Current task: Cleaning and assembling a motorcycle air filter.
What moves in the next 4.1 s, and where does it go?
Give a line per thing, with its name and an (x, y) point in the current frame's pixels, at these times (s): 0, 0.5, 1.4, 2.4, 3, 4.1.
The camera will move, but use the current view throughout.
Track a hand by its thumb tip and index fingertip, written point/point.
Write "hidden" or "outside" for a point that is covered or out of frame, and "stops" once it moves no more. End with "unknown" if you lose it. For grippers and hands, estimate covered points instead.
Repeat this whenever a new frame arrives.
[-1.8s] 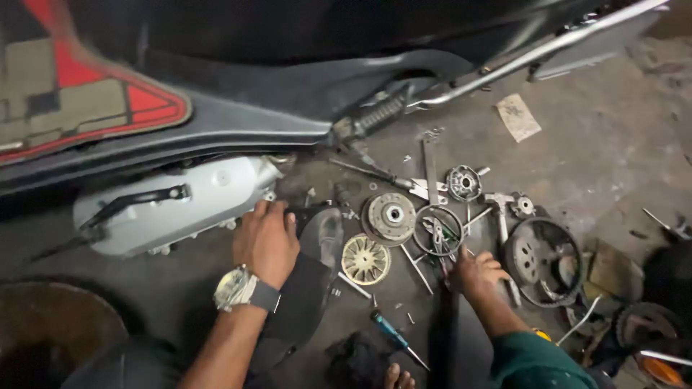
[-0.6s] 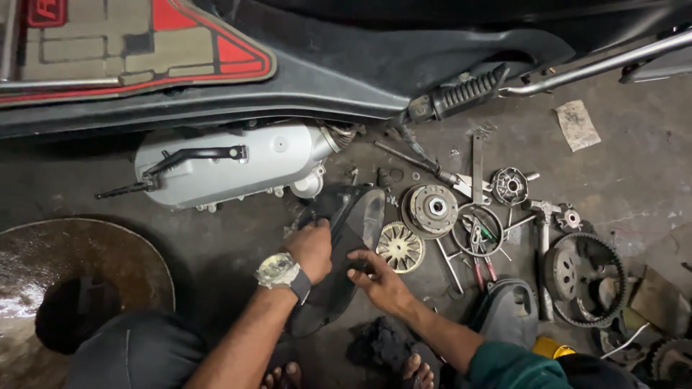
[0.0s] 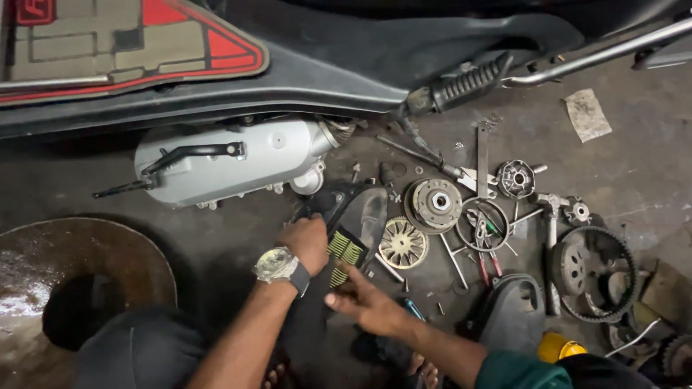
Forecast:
black foam filter sheet: (365, 333) (413, 323) (395, 170) (432, 183) (427, 220) (424, 268)
dark cleaning rag: (384, 351) (384, 351) (384, 351) (425, 226) (499, 175) (526, 188)
left hand: (318, 247)/(315, 230) (314, 246)/(314, 232) (384, 193)/(374, 184) (399, 200)/(407, 203) (408, 230)/(407, 204) (416, 241)/(408, 230)
right hand: (331, 299)/(337, 262) (394, 303)/(392, 280) (461, 201)/(434, 204) (435, 248)/(437, 223) (488, 199)/(505, 179) (524, 179)/(542, 176)

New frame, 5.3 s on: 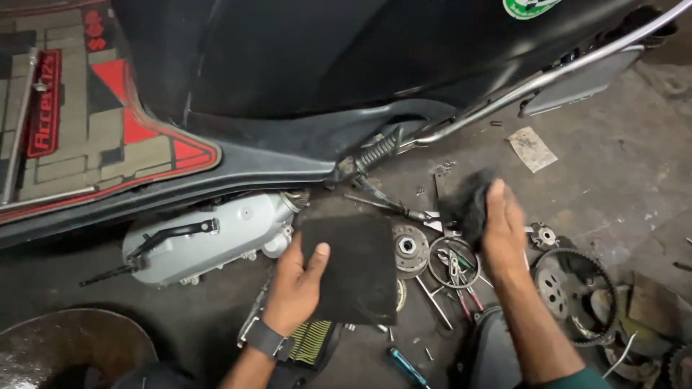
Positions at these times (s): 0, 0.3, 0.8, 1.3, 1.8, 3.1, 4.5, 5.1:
black foam filter sheet: (348, 270) (361, 284) (300, 232) (278, 243) (323, 236) (347, 282) (346, 274) (383, 329)
dark cleaning rag: (474, 207) (441, 219) (364, 256) (340, 269) (403, 242) (373, 261) (358, 273) (436, 219)
left hand: (324, 243)/(315, 223) (340, 254)/(327, 239) (272, 282)/(266, 253) (294, 262)/(294, 235) (314, 255)/(325, 269) (360, 287)/(348, 258) (373, 304)/(373, 289) (381, 316)/(381, 306)
right hand: (478, 189)/(458, 191) (427, 212)/(436, 205) (383, 286)/(367, 256) (348, 298)/(334, 281) (392, 257)/(403, 224) (369, 275)/(367, 256) (361, 309)/(349, 280) (431, 210)/(431, 208)

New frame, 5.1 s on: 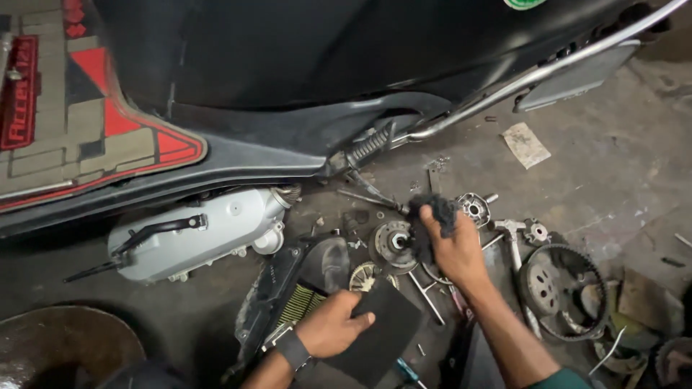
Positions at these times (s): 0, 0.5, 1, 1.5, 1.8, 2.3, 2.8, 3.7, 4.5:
black foam filter sheet: (375, 330) (376, 272) (364, 359) stops
dark cleaning rag: (430, 221) (421, 217) (438, 222) (314, 250) (272, 248) (262, 271) (272, 273) (309, 271) (464, 236)
green pleated air filter in black frame: (301, 308) (301, 308) (301, 308) (301, 308) (301, 308) (285, 327) (301, 324) (374, 227) (360, 231)
left hand: (374, 318)/(374, 308) (361, 278)/(364, 272) (376, 302)/(357, 260) (315, 240)/(313, 223) (279, 216)/(269, 224) (277, 277)/(276, 269) (282, 276)/(272, 268) (362, 267)/(359, 255) (335, 266)/(340, 255)
right hand: (425, 212)/(426, 210) (402, 221)/(400, 215) (442, 210)/(436, 202) (361, 268)/(365, 238) (343, 302)/(345, 295) (316, 299)/(324, 290) (338, 297)/(338, 286) (403, 285)/(401, 287) (477, 223)/(491, 213)

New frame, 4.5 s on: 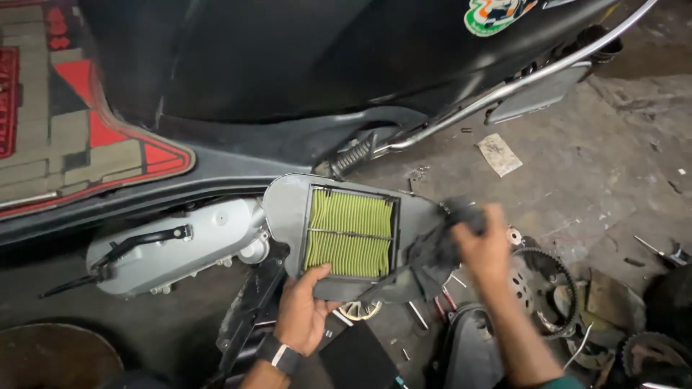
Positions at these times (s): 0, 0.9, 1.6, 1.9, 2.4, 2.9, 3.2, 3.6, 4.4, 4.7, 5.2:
dark cleaning rag: (446, 238) (384, 234) (354, 278) (391, 231) (386, 240) (311, 291) (332, 292) (330, 287) (331, 296) (363, 259) (363, 261)
green pleated air filter in black frame: (349, 233) (332, 221) (325, 225) (327, 227) (313, 230) (313, 240) (306, 245) (305, 245) (287, 246) stops
left hand: (325, 270)/(329, 259) (300, 263)/(285, 250) (299, 268)/(293, 258) (305, 267)/(299, 253) (293, 262)/(285, 252) (285, 266)/(284, 253) (275, 271)/(283, 259) (280, 257)/(295, 260) (300, 273)/(300, 261) stops
right hand: (458, 225)/(470, 216) (369, 268)/(386, 250) (350, 301)/(362, 270) (384, 257)/(393, 241) (383, 262)/(395, 236) (329, 316)/(323, 293) (335, 326)/(341, 304) (355, 309)/(334, 273) (340, 315)/(333, 292) (367, 284)/(359, 263) (367, 275)/(369, 262)

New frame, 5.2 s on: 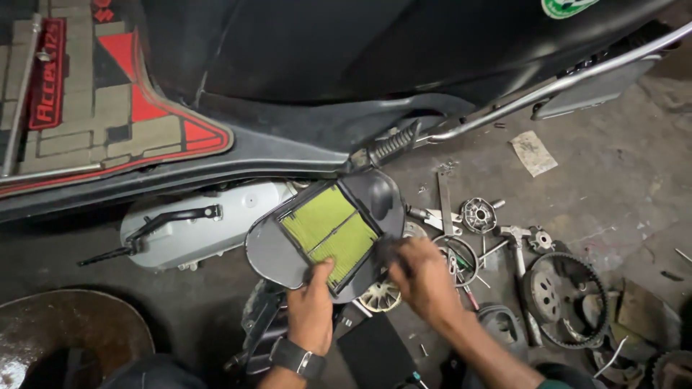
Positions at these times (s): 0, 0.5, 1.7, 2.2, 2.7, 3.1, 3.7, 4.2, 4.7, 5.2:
dark cleaning rag: (389, 254) (411, 249) (387, 258) (363, 292) (370, 293) (377, 276) (360, 304) (405, 285) (367, 300) (362, 316)
green pleated air filter in black frame: (329, 233) (339, 236) (334, 237) (336, 236) (337, 236) (335, 234) (346, 243) (357, 237) (356, 236) (351, 269)
left hand: (328, 262)/(329, 250) (335, 265)/(338, 255) (329, 264)/(332, 254) (333, 264)/(334, 255) (336, 261)/(339, 253) (331, 258)/(335, 250) (338, 267)/(348, 267) (347, 258)/(350, 246) (327, 256)/(338, 245) (335, 257)/(308, 235)
right hand: (392, 269)/(395, 255) (399, 254)/(408, 240) (392, 279)/(387, 261) (368, 313)/(371, 294) (376, 307)/(375, 284) (382, 301)/(370, 280) (363, 322)/(356, 297) (406, 268)/(402, 258) (375, 324)/(358, 289) (366, 337)/(352, 303)

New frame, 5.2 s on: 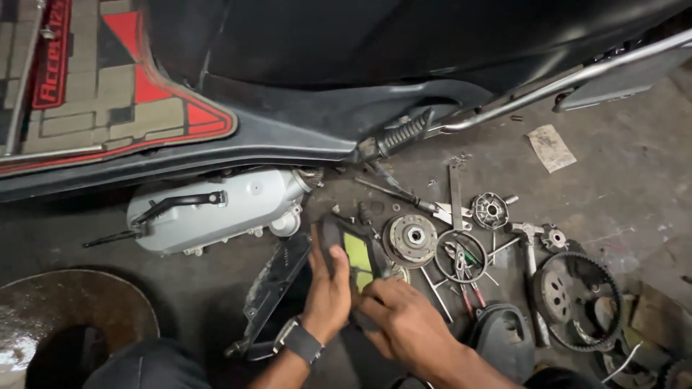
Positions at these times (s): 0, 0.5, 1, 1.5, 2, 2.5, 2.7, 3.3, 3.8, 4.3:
dark cleaning rag: (365, 311) (397, 264) (396, 266) (391, 269) (381, 276) (371, 291) (362, 316) (381, 268) (353, 285) (406, 247)
green pleated air filter in black frame: (356, 263) (373, 301) (377, 313) (375, 317) (367, 324) (362, 326) (367, 318) (372, 325) (366, 330) (392, 281)
left hand: (339, 250)/(313, 226) (370, 266)/(373, 240) (364, 261)/(369, 250) (366, 259)/(373, 252) (359, 253)/(368, 253) (356, 255)/(363, 254) (356, 249)/(351, 252) (357, 247)/(367, 247) (377, 319)/(389, 294) (388, 298)/(395, 262)
right hand: (369, 333)/(356, 298) (395, 276)/(397, 252) (393, 287)/(387, 263) (392, 284)/(383, 263) (387, 299)/(376, 281) (377, 311)/(360, 295) (369, 340)/(345, 328) (387, 301)/(364, 287) (361, 316)/(354, 282) (419, 223)/(414, 235)

